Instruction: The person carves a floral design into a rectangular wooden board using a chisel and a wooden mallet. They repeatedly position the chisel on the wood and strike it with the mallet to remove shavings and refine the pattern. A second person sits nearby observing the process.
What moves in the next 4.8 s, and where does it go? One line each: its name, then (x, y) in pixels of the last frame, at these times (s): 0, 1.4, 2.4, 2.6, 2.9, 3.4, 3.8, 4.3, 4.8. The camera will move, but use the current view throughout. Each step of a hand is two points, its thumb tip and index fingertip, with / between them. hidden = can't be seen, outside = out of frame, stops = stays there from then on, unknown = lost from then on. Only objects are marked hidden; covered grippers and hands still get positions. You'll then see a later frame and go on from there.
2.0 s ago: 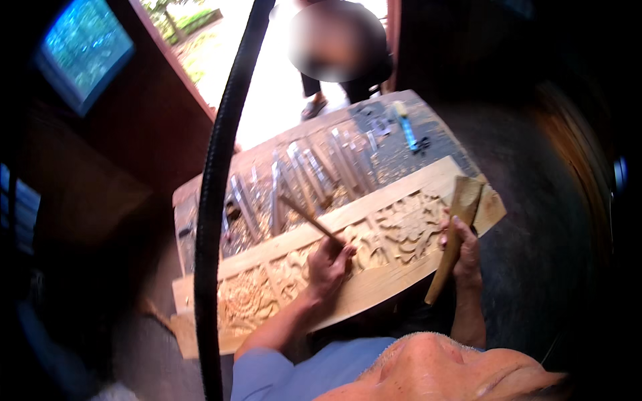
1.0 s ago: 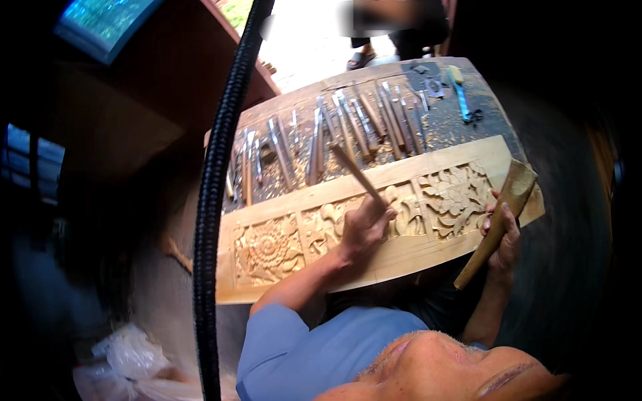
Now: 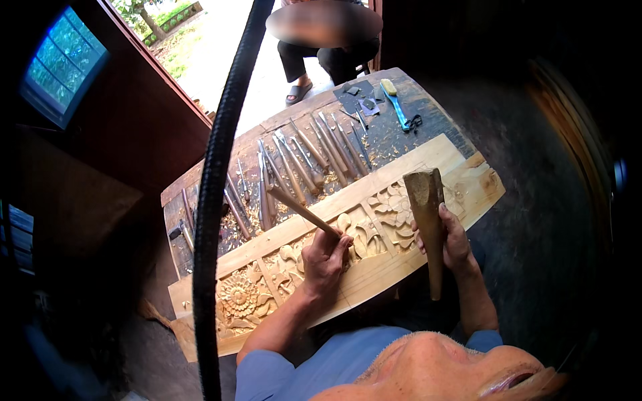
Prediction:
wooden mallet: (429, 226) (357, 283) (391, 245) (433, 228) (451, 225) (350, 314) (381, 262) (512, 177) (390, 247)
right hand: (446, 202)/(418, 210) (357, 309)/(352, 289) (389, 255)/(373, 240) (441, 210)/(414, 205) (453, 229)/(429, 215) (361, 339)/(343, 314) (378, 285)/(374, 276) (522, 165)/(498, 137) (389, 274)/(375, 253)

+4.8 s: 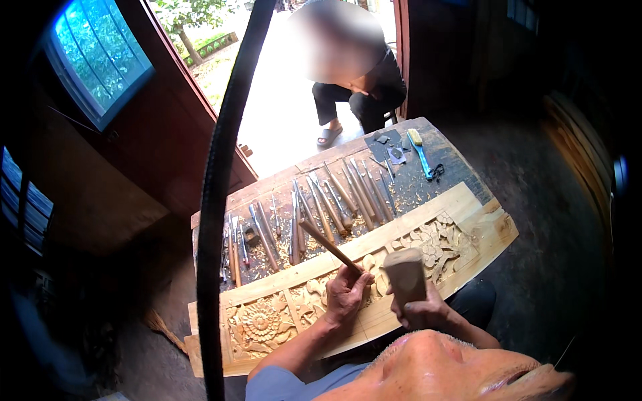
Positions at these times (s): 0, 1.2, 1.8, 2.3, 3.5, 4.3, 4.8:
wooden mallet: (408, 284) (432, 273) (405, 288) (498, 196) (504, 201) (505, 197) (554, 206)
right hand: (406, 307)/(394, 289) (426, 282)/(413, 264) (398, 305)/(392, 292) (508, 180)/(485, 172) (510, 179)/(491, 170) (513, 170)/(495, 165) (569, 184)/(550, 169)

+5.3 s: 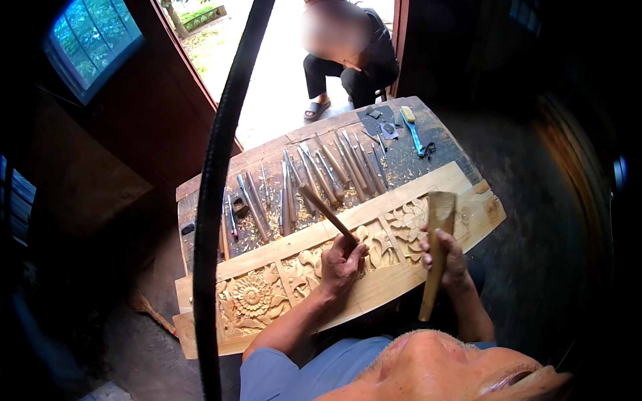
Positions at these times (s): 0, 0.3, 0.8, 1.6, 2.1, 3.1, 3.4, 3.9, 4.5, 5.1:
wooden mallet: (437, 251) (407, 245) (407, 254) (412, 230) (410, 226) (385, 270) (373, 285) (362, 294) (390, 266) (375, 272)
long wooden-handled chisel: (331, 218) (324, 216) (324, 214) (318, 219) stops
right hand: (438, 228)/(423, 229) (401, 231)/(388, 231) (403, 236)/(390, 239) (432, 218)/(393, 216) (429, 216)/(392, 213) (398, 263)/(372, 271) (382, 309)/(369, 300) (364, 321)/(351, 292) (390, 286)/(381, 277) (373, 294)/(369, 282)

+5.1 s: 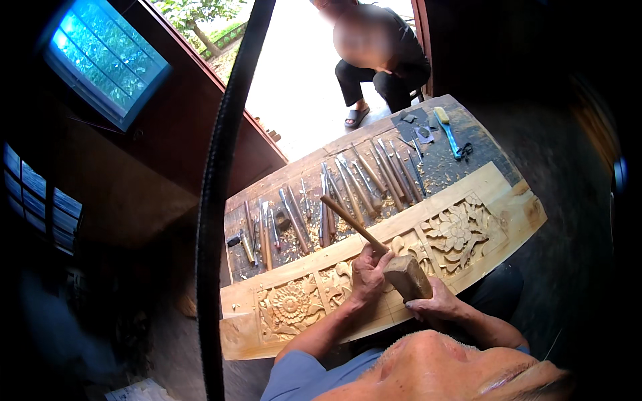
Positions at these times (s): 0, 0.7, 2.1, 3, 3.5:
wooden mallet: (411, 284) (447, 229) (469, 236) (436, 253) (433, 261)
right hand: (407, 306)/(406, 294) (441, 202)/(432, 219) (472, 212)/(455, 217) (429, 252)/(423, 257) (425, 255)/(423, 262)

